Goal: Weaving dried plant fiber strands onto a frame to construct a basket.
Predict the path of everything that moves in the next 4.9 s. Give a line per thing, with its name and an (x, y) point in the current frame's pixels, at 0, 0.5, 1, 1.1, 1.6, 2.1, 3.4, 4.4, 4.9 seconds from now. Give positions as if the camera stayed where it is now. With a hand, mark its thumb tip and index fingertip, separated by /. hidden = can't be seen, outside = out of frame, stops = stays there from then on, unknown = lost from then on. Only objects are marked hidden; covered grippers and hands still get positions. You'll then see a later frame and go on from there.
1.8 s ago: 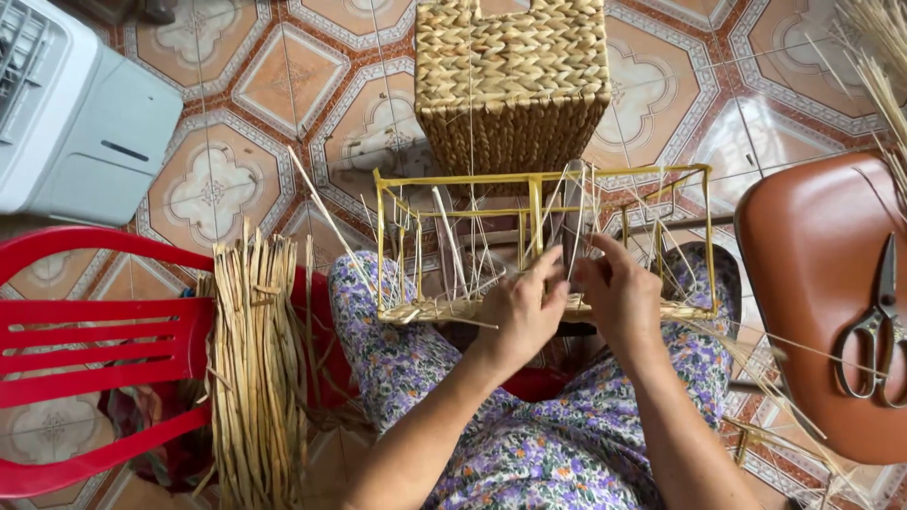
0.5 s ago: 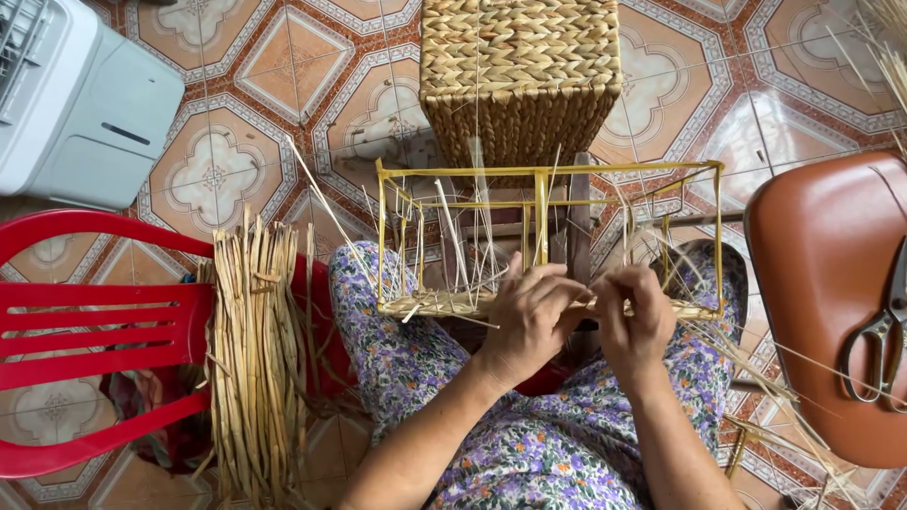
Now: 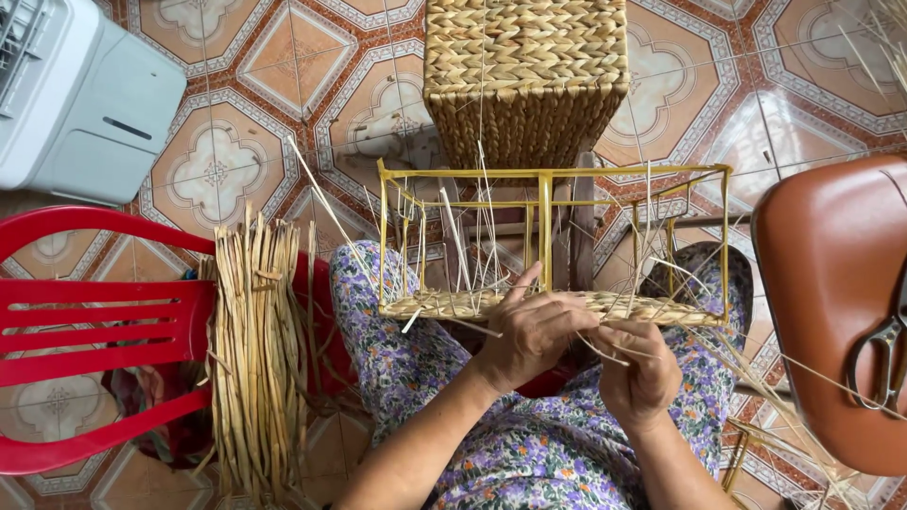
left hand: (584, 318)/(592, 317) (580, 296)/(571, 284) (585, 285)/(578, 272) (585, 286)/(579, 282) (599, 298)/(582, 298) (593, 266)/(584, 274) (597, 312)/(588, 305) (600, 302)/(594, 289) (617, 312)/(605, 295)
right hand: (605, 325)/(614, 331) (579, 233)/(581, 234) (649, 301)/(650, 285) (626, 304)/(633, 285) (601, 225)/(599, 230) (627, 298)/(620, 293) (608, 274)/(610, 268) (613, 247)/(614, 234) (616, 218)/(605, 227)

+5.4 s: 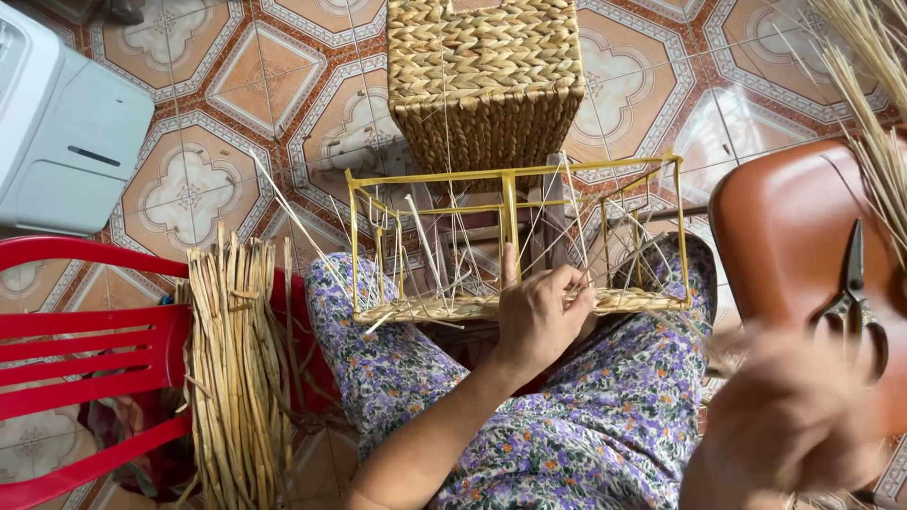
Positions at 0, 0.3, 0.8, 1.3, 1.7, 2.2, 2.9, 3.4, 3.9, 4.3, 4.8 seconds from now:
left hand: (594, 289)/(581, 288) (583, 282)/(578, 282) (578, 273)/(576, 274) (554, 250)/(559, 256) (402, 181)/(405, 173) (609, 335)/(611, 324) (598, 294)/(579, 257) (617, 277)/(604, 271) (604, 258)/(581, 210) (614, 269)/(611, 260) (627, 282)/(604, 245)
right hand: (789, 359)/(761, 321) (627, 332)/(620, 310) (591, 296)/(605, 283) (589, 297)/(599, 290) (604, 290)/(613, 288) (662, 264)/(650, 267) (609, 254)/(615, 233) (655, 251)/(645, 234) (641, 327)/(657, 297) (639, 248)/(647, 250) (634, 223)/(636, 226)

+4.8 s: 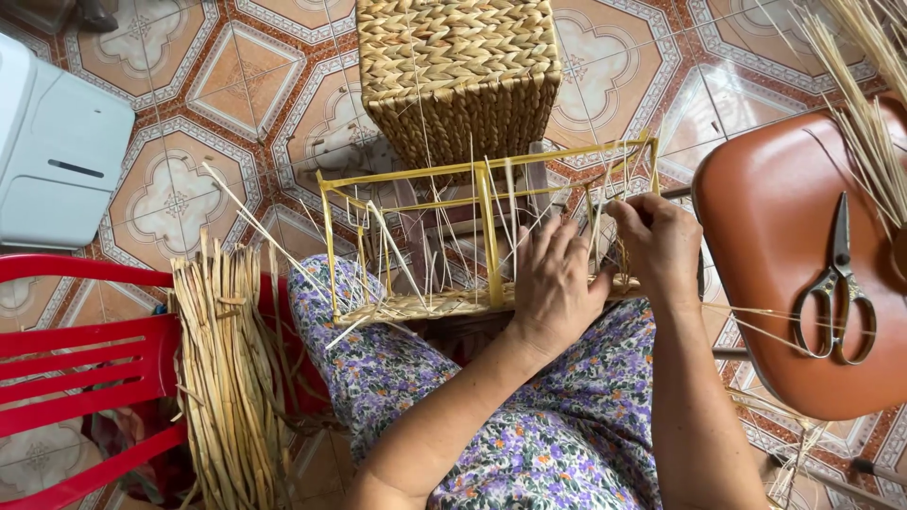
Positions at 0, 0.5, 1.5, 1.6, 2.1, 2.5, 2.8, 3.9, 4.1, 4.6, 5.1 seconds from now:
left hand: (613, 266)/(586, 230) (624, 273)/(601, 276) (604, 252)/(592, 241) (602, 250)/(587, 231) (628, 280)/(612, 279) (619, 270)/(605, 280) (626, 272)/(613, 276) (630, 275)/(609, 279) (635, 278)/(609, 281) (617, 264)/(611, 267) (620, 266)/(614, 259)
right hand: (618, 205)/(621, 208) (638, 220)/(631, 216) (606, 238)/(624, 238) (601, 217)/(611, 222) (610, 188)/(599, 195) (681, 227)/(668, 216) (661, 251)/(656, 222) (614, 193)/(605, 197) (609, 192)/(602, 195) (721, 358)/(693, 358) (653, 273)/(661, 242)

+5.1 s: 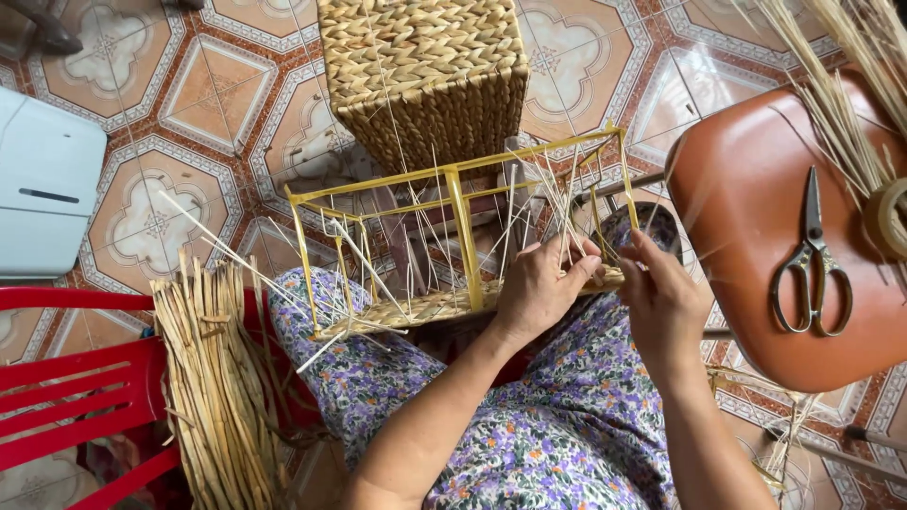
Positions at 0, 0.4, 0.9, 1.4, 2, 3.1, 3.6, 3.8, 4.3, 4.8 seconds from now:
yellow wire basket frame with woven base: (465, 238) (466, 235) (463, 226) (417, 148) (476, 188) (448, 240) (444, 243) (425, 247) (453, 229) (456, 233)
left hand: (599, 257)/(592, 251) (606, 264)/(594, 254) (591, 287)/(589, 269) (399, 180)/(402, 158) (360, 291)/(386, 276) (374, 254)/(375, 253) (357, 284)/(363, 259) (335, 310)/(280, 253) (447, 314)/(422, 295) (480, 319)/(450, 310)
right hand: (631, 262)/(637, 231) (613, 235)/(625, 201) (685, 311)/(669, 303) (606, 219)/(625, 177) (598, 260)/(589, 244) (609, 322)/(620, 280) (390, 349)/(401, 292) (378, 335)/(392, 311) (419, 241)/(417, 252) (536, 160)/(508, 170)

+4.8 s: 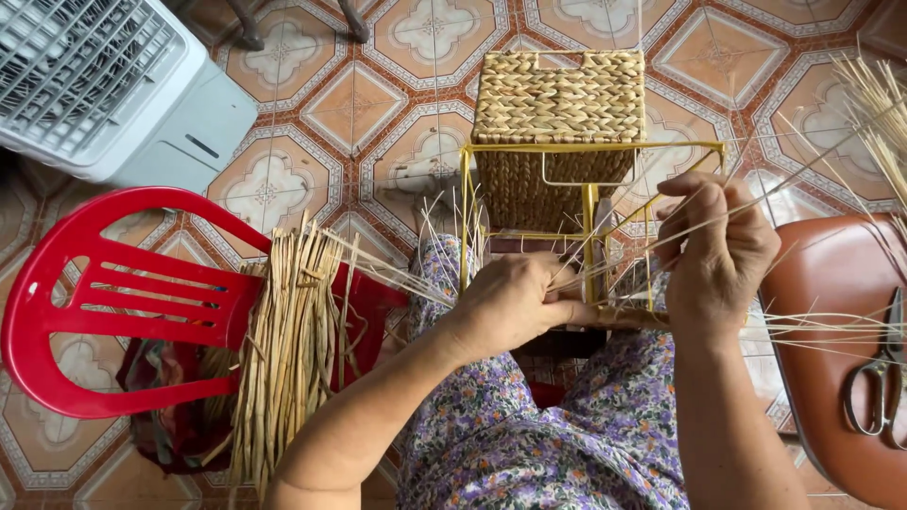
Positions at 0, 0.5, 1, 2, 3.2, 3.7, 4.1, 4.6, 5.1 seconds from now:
yellow wire basket frame with woven base: (592, 238) (593, 235) (584, 232) (595, 235) (599, 233) (587, 243) (586, 240) (576, 222) (567, 163)
left hand: (592, 315)/(559, 303) (521, 187)/(534, 222) (511, 173)/(513, 171) (684, 331)/(608, 301) (658, 208)/(626, 143) (577, 303)/(570, 285) (639, 323)/(640, 304) (631, 304)/(619, 287) (425, 73)/(406, 105)
right hand: (708, 187)/(671, 193) (741, 201)/(692, 208) (734, 195)/(686, 205) (703, 159)/(687, 193) (645, 241)/(669, 194) (640, 251)/(637, 246) (692, 239)/(712, 185) (657, 378)/(643, 361) (737, 240)/(706, 236)

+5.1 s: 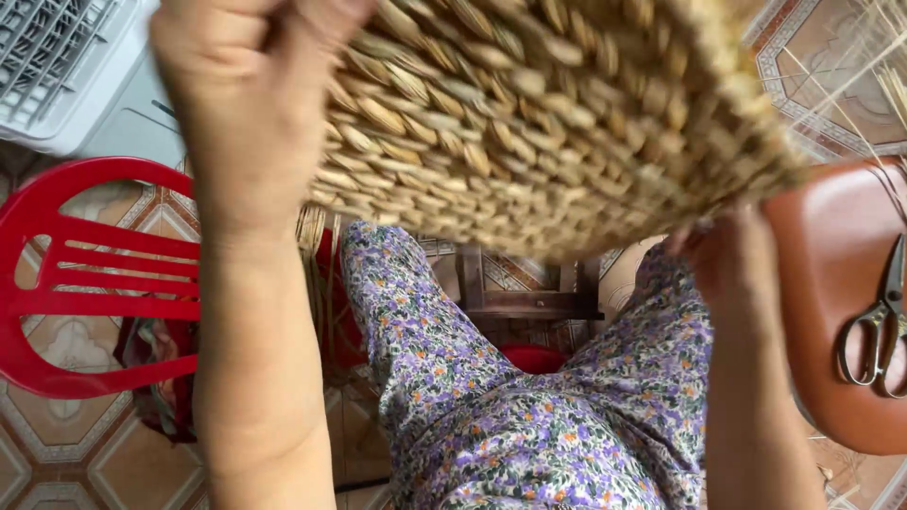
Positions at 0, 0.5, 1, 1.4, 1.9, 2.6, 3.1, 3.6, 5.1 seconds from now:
yellow wire basket frame with woven base: (546, 106) (570, 140) (560, 217) (549, 218) (557, 219) (565, 220) (567, 217) (572, 228) (562, 219)
left hand: outside/(342, 40) (395, 209)/(391, 199) (418, 286)/(404, 263) (427, 289)/(400, 248) (434, 279)/(431, 269) (439, 247)/(443, 246) (432, 252)/(432, 246) (484, 266)/(482, 266) (499, 254)/(493, 240)
right hand: (738, 182)/(706, 181) (795, 213)/(747, 197) (733, 260)/(699, 257) (709, 294)/(706, 303) (492, 312)/(493, 252) (488, 255)/(478, 260) (492, 254)/(484, 254) (488, 213)/(473, 217) (476, 283)/(436, 237)

